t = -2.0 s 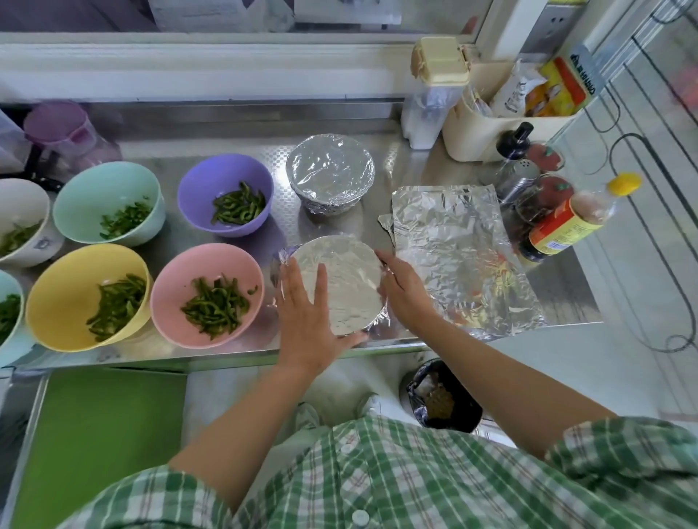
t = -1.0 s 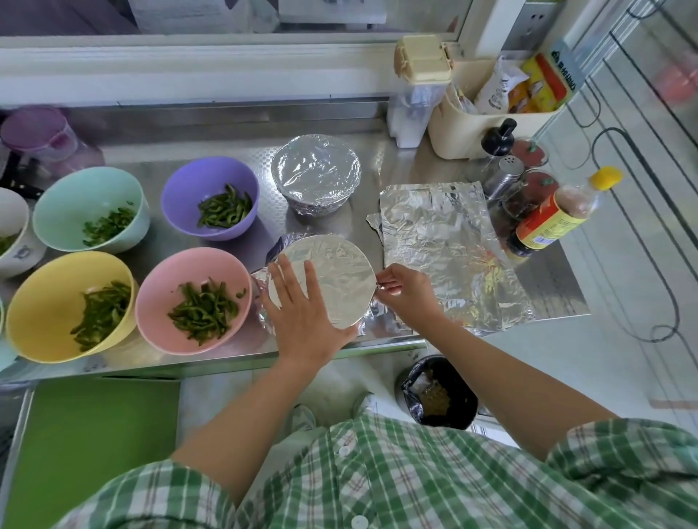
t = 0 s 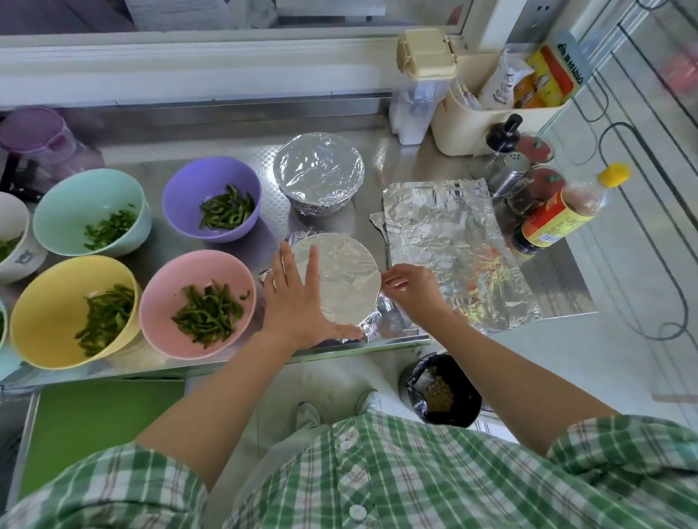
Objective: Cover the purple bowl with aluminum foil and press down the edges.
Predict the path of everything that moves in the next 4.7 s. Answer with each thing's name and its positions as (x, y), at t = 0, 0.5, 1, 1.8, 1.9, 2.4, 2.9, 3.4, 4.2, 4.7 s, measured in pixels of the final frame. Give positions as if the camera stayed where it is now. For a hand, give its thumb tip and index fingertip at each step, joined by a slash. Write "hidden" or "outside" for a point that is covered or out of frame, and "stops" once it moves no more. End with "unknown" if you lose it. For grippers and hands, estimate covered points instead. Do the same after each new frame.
left hand: (365, 329)/(308, 243) (362, 329)/(309, 245) (365, 326)/(307, 245) (360, 331)/(307, 246) (355, 334)/(305, 246) (352, 328)/(303, 247) (354, 327)/(298, 250) (359, 325)/(299, 250) (360, 335)/(286, 257) (359, 332)/(289, 257)
right hand: (381, 285)/(381, 280) (381, 289)/(382, 284) (371, 306)/(369, 290) (365, 313)/(366, 292) (367, 313)/(364, 291) (364, 317)/(366, 303) (364, 317)/(365, 308) (375, 307)/(364, 307) (378, 320)/(374, 297) (373, 308)/(372, 300)

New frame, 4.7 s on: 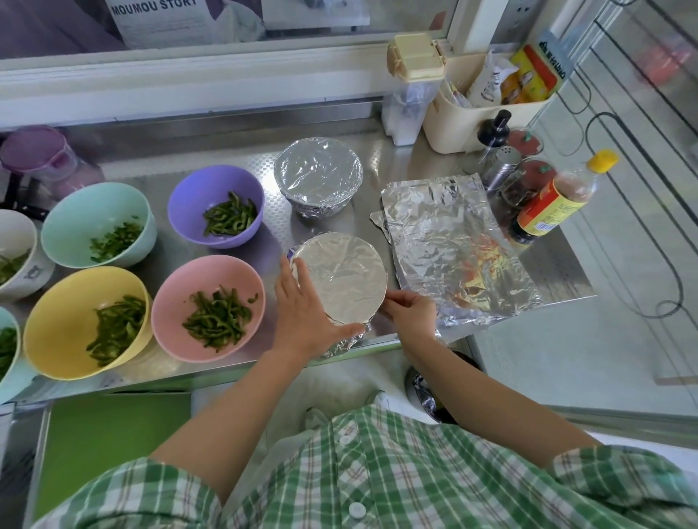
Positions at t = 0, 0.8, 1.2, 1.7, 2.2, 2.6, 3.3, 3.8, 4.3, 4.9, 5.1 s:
left hand: (369, 326)/(295, 258) (363, 325)/(288, 267) (362, 324)/(286, 268) (362, 325)/(288, 269) (367, 330)/(292, 280) (361, 325)/(297, 268) (361, 322)/(297, 269) (359, 321)/(297, 271) (355, 321)/(299, 270) (355, 320)/(295, 262) (357, 317)/(295, 263)
right hand: (380, 303)/(379, 295) (367, 310)/(381, 286) (372, 308)/(378, 288) (373, 303)/(378, 292) (386, 294)/(377, 300) (375, 308)/(374, 279) (375, 312)/(381, 295) (381, 302)/(381, 294) (376, 293)/(390, 277) (367, 305)/(379, 289) (354, 316)/(374, 290)

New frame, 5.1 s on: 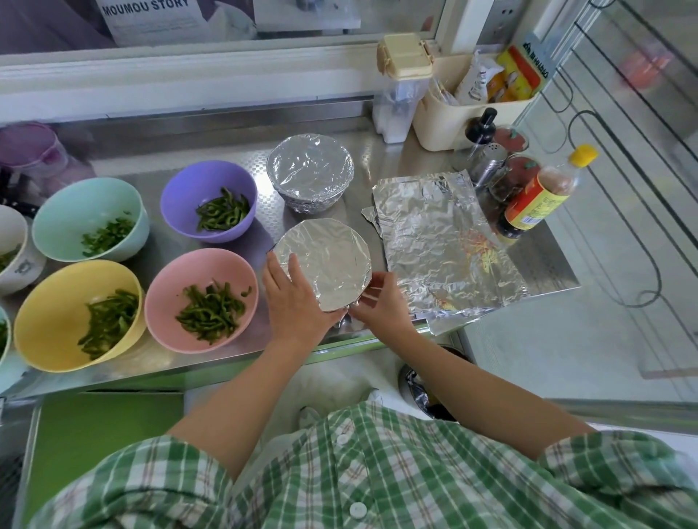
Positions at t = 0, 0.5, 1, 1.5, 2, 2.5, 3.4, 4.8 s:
left hand: (349, 308)/(288, 256) (350, 310)/(289, 257) (346, 312)/(288, 256) (346, 310)/(285, 247) (349, 303)/(286, 250) (355, 304)/(287, 258) (358, 297)/(292, 251) (360, 310)/(285, 255)
right hand: (346, 307)/(366, 282) (354, 299)/(368, 279) (353, 302)/(359, 290) (360, 295)/(361, 288) (366, 285)/(357, 290) (363, 273)/(357, 289) (378, 261)/(374, 272) (382, 295)/(376, 285)

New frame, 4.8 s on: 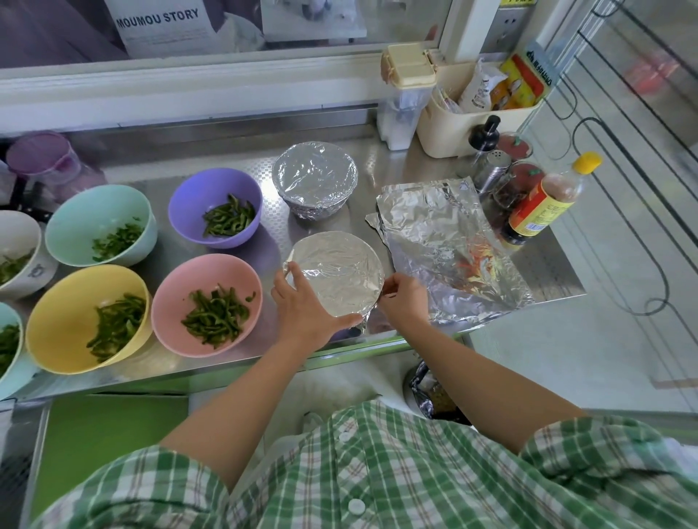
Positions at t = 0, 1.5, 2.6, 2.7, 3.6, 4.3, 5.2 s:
foil-covered purple bowl: (335, 276) (329, 277) (330, 279) (331, 280) (323, 287) (305, 287) (303, 283)
left hand: (363, 315)/(289, 261) (357, 316)/(275, 273) (352, 330)/(272, 277) (353, 329)/(273, 274) (356, 331)/(277, 275) (340, 330)/(265, 276) (340, 321)/(261, 278)
right hand: (385, 301)/(379, 291) (368, 305)/(373, 295) (376, 294)/(371, 291) (377, 295)/(373, 290) (373, 309)/(365, 299) (357, 295)/(347, 294) (348, 295)/(354, 290)

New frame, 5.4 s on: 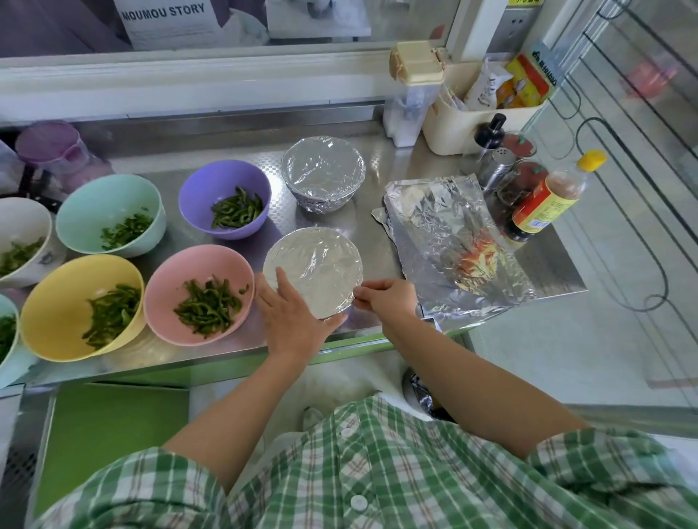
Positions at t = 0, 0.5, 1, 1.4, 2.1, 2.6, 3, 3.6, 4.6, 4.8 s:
foil-covered purple bowl: (313, 273) (315, 271) (319, 268) (327, 270) (334, 273) (341, 264) (330, 251) stops
left hand: (349, 311)/(273, 270) (350, 310)/(275, 269) (350, 311)/(281, 270) (306, 282)/(279, 278) (289, 286)/(301, 296) (300, 258)/(299, 273) (298, 252)/(294, 264) (303, 256)/(305, 265) (305, 261)/(307, 270) (305, 260)/(304, 271)
right hand: (353, 295)/(359, 291) (364, 277)/(370, 279) (363, 272)/(365, 266) (377, 288)/(378, 283) (380, 283)/(374, 276) (391, 270)/(381, 262) (391, 269)/(384, 250) (376, 273)/(378, 263) (380, 277)/(372, 275) (383, 256)/(371, 262)

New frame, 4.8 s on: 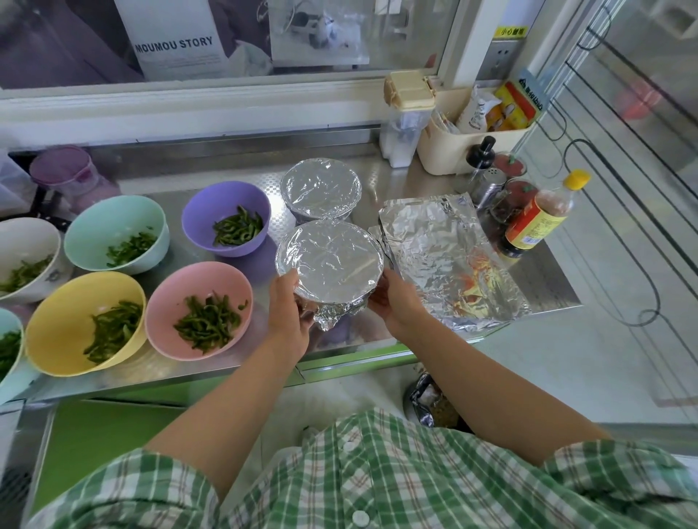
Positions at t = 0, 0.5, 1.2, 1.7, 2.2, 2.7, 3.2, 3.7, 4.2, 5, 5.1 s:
foil-covered purple bowl: (329, 266) (326, 266) (323, 262) (312, 256) (319, 253) (345, 273) (345, 270) (343, 273) (328, 300) stops
left hand: (302, 276)/(301, 287) (297, 278)/(295, 294) (295, 273)/(295, 285) (289, 270)/(291, 271) (312, 272)/(292, 272) (287, 279)/(308, 285) (291, 267)/(309, 278) (305, 272)/(324, 281) (300, 317)/(308, 314) (356, 335)/(276, 291) (356, 335)/(275, 291)
right hand: (378, 271)/(366, 278) (377, 263)/(361, 275) (376, 264)/(351, 274) (357, 280)/(352, 280) (354, 266)/(346, 274) (380, 283)/(382, 275) (381, 280)/(379, 273) (381, 275)/(378, 281) (362, 298)/(355, 303) (371, 347)/(356, 321) (368, 346)/(355, 322)

